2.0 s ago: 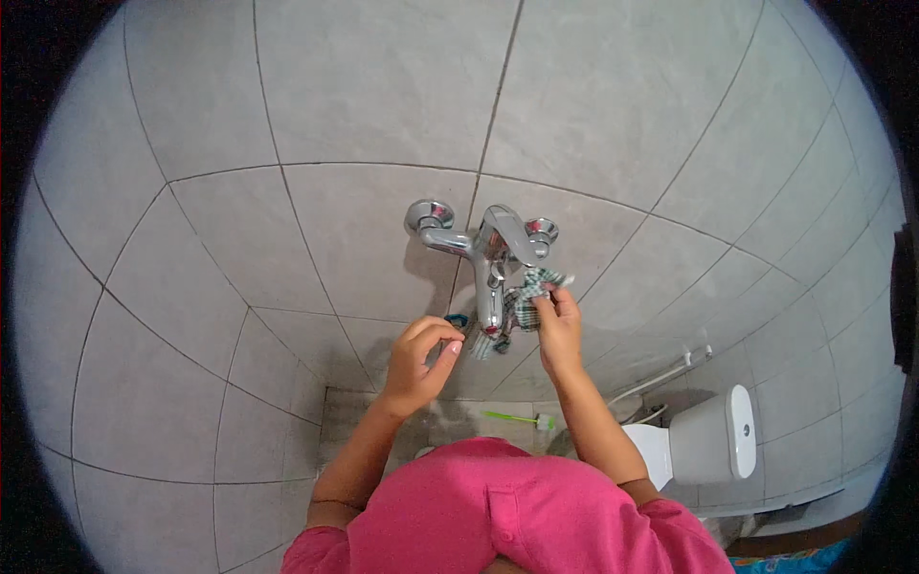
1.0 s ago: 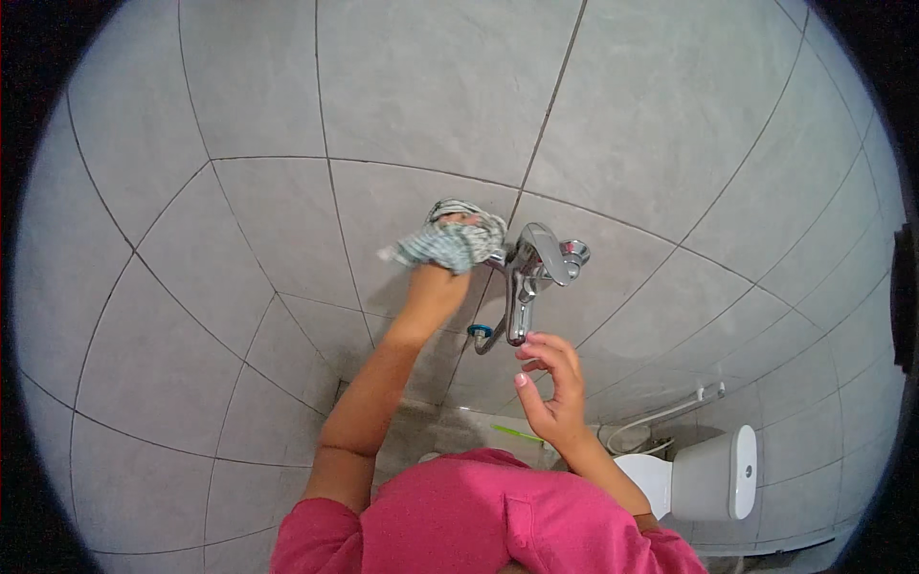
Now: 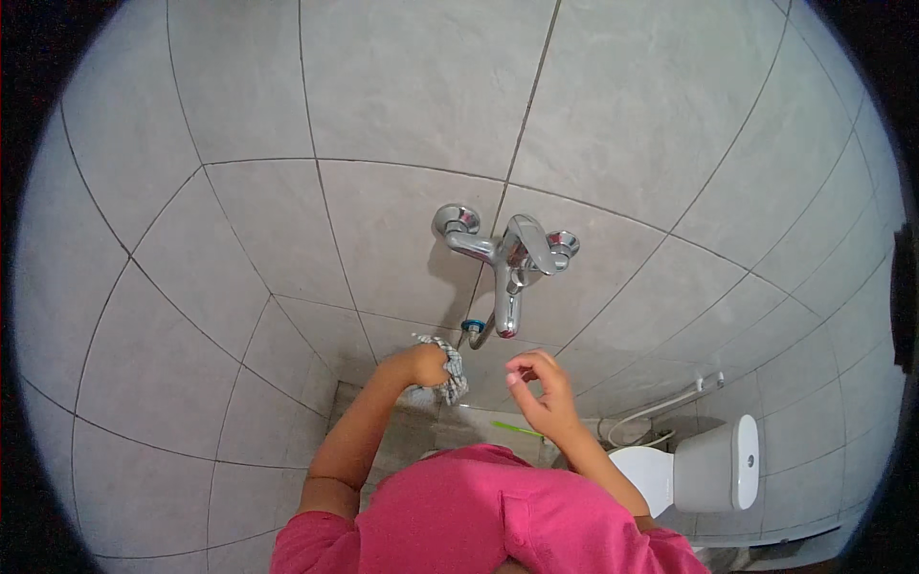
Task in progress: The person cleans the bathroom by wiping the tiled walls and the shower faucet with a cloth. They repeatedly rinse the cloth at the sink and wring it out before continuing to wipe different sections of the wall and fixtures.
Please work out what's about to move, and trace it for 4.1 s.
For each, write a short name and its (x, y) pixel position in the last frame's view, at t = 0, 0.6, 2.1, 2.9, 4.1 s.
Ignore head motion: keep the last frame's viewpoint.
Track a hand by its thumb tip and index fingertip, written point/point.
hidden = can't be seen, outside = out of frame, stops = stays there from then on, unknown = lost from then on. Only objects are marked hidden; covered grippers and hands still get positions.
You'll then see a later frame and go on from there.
green and white checkered cloth: (447, 367) (534, 339) (576, 421) outside hidden
left hand: (441, 377)/(436, 366) (485, 364)/(493, 344) (516, 439)/(518, 428) outside unknown
right hand: (510, 380)/(511, 366) (539, 333)/(556, 300) (573, 429)/(575, 417) outside unknown

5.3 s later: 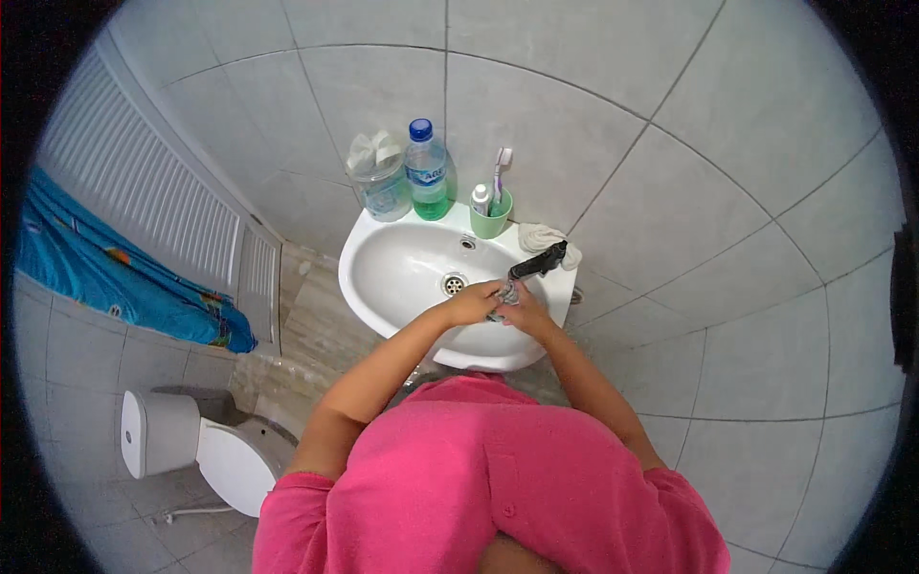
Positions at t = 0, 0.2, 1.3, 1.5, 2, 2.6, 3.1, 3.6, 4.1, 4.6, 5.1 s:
green and white checkered cloth: (504, 298) (488, 295) (496, 298) (485, 298) (485, 292) (451, 287) (456, 289) (454, 287) (394, 325) (280, 367) (306, 505)
left hand: (500, 300)/(505, 293) (481, 299)/(483, 289) (501, 279)/(509, 292) (495, 282)/(497, 293) (491, 301)/(497, 287) (467, 304)/(472, 273) (458, 304)/(442, 302) (457, 306)/(448, 291) (381, 298)/(414, 332) (263, 367)/(294, 381) (287, 505)/(297, 513)
right hand: (500, 305)/(504, 287) (496, 281)/(495, 279) (513, 288)/(506, 286) (542, 276)/(534, 282) (511, 272)/(512, 272) (457, 288)/(460, 271) (455, 267)/(463, 284) (460, 274)/(459, 273) (407, 334)/(386, 304) (268, 361)/(285, 357) (286, 491)/(305, 501)

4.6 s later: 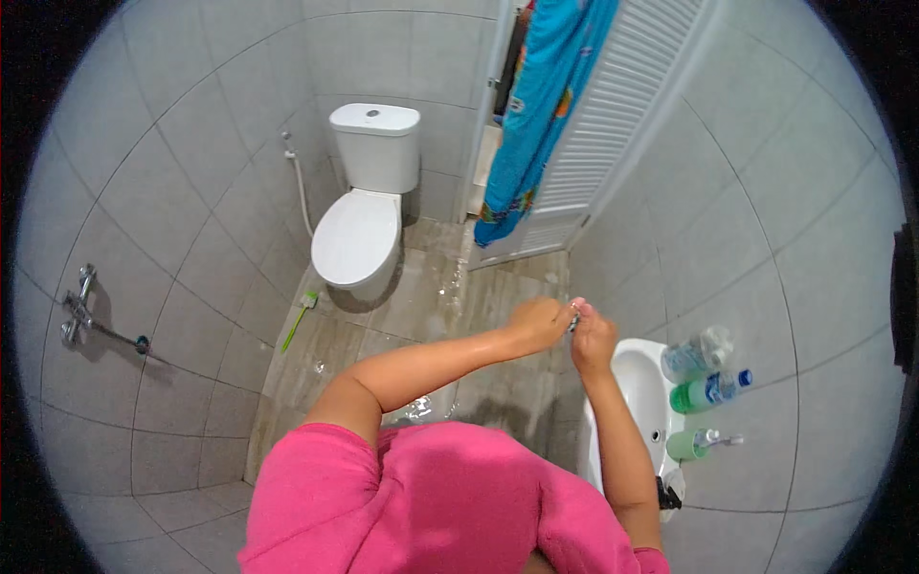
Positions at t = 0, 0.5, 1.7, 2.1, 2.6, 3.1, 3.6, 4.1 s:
green and white checkered cloth: (573, 320) (393, 334) (273, 223) (273, 187) (248, 188) (211, 238) (225, 154) (267, 81)
left hand: (579, 307)/(554, 331) (395, 315)/(378, 322) (263, 226)/(264, 223) (266, 187)/(267, 185) (231, 201)/(224, 205) (203, 212)/(199, 215) (178, 176)/(177, 176) (194, 147)/(191, 146)
right hand: (582, 310)/(576, 321) (401, 311)/(394, 332) (287, 224)/(290, 222) (295, 190)/(296, 175) (267, 181)/(263, 171) (228, 214)/(221, 234) (236, 139)/(225, 145) (251, 90)/(269, 76)

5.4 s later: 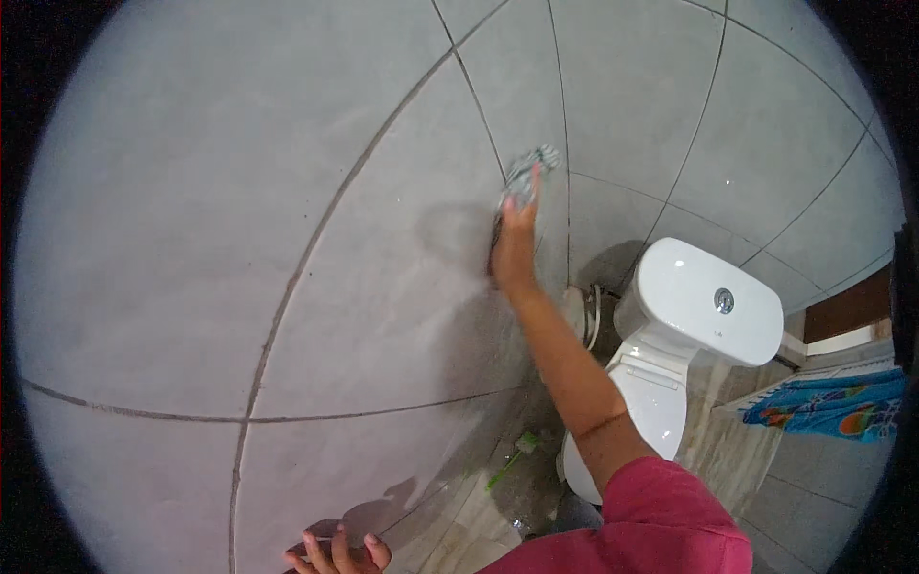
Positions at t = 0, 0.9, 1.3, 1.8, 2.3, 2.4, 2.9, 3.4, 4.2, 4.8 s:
green and white checkered cloth: (527, 177) (499, 366) (444, 441) (399, 424) (430, 417) (340, 459) (324, 565) hidden (612, 513) (791, 427)
white toilet lid: (642, 416) (642, 416) (642, 416) (642, 416) (642, 416) (642, 416) (642, 416) (642, 416) (642, 416) (619, 418)
left hand: (364, 532)/(335, 524) (370, 528)/(348, 518) (383, 534)/(366, 521) outside outside outside outside outside (538, 533)/(533, 528) (591, 470)/(587, 470)
right hand: (508, 203)/(536, 174) (503, 342)/(498, 343) (431, 445)/(454, 421) (367, 451)/(404, 410) (377, 431)/(420, 388) (287, 476)/(329, 422) (321, 567)/(298, 558) unknown

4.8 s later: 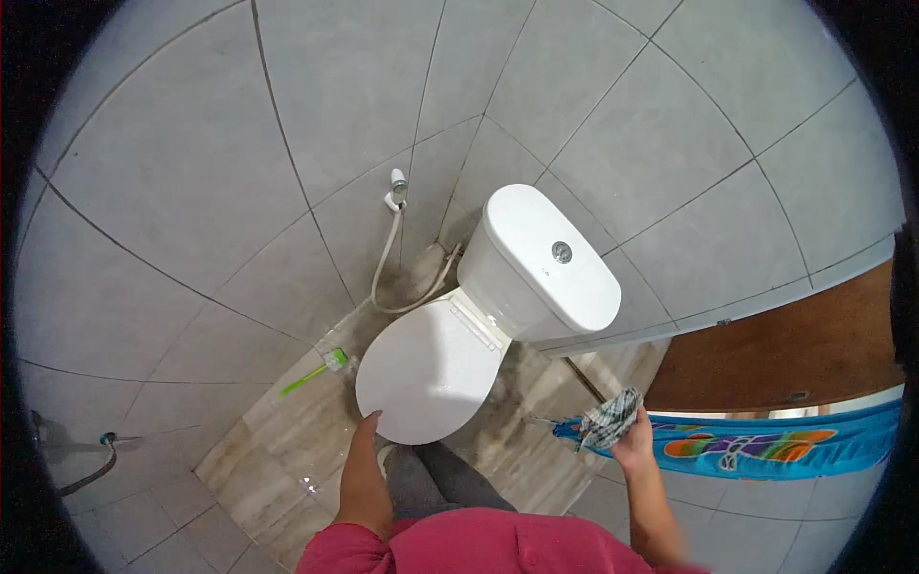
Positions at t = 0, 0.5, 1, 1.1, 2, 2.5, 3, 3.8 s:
green and white checkered cloth: (606, 422) (590, 446) (584, 463) (593, 457) (871, 151) (688, 68) (514, 206) (581, 273)
white toilet lid: (428, 373) (428, 367) (431, 362) (446, 350) (508, 300) stops
left hand: (383, 410)/(380, 412) (386, 406)/(380, 407) (393, 399)/(380, 388) (418, 377)/(403, 368) (526, 308)/(516, 296) (471, 355)/(461, 346) (461, 397)/(449, 391) (438, 366)/(427, 359)
right hand: (636, 399)/(619, 397) (616, 429)/(596, 424) (615, 446)/(603, 442) (624, 441)/(610, 435) unknown

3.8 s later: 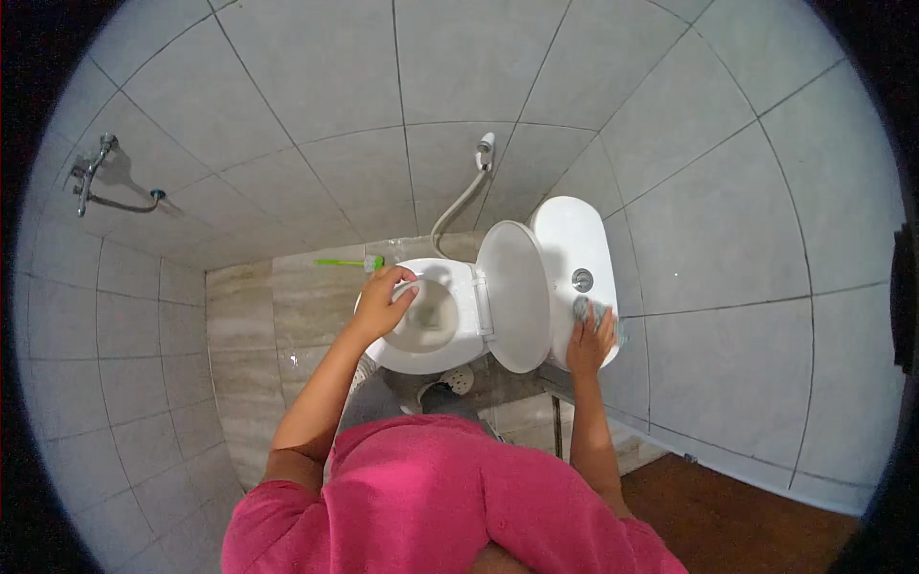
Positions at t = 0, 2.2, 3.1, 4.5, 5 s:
green and white checkered cloth: (596, 319) outside outside outside outside
left hand: (413, 291)/(410, 281) outside outside outside outside
right hand: (578, 323)/(590, 302) outside outside outside outside

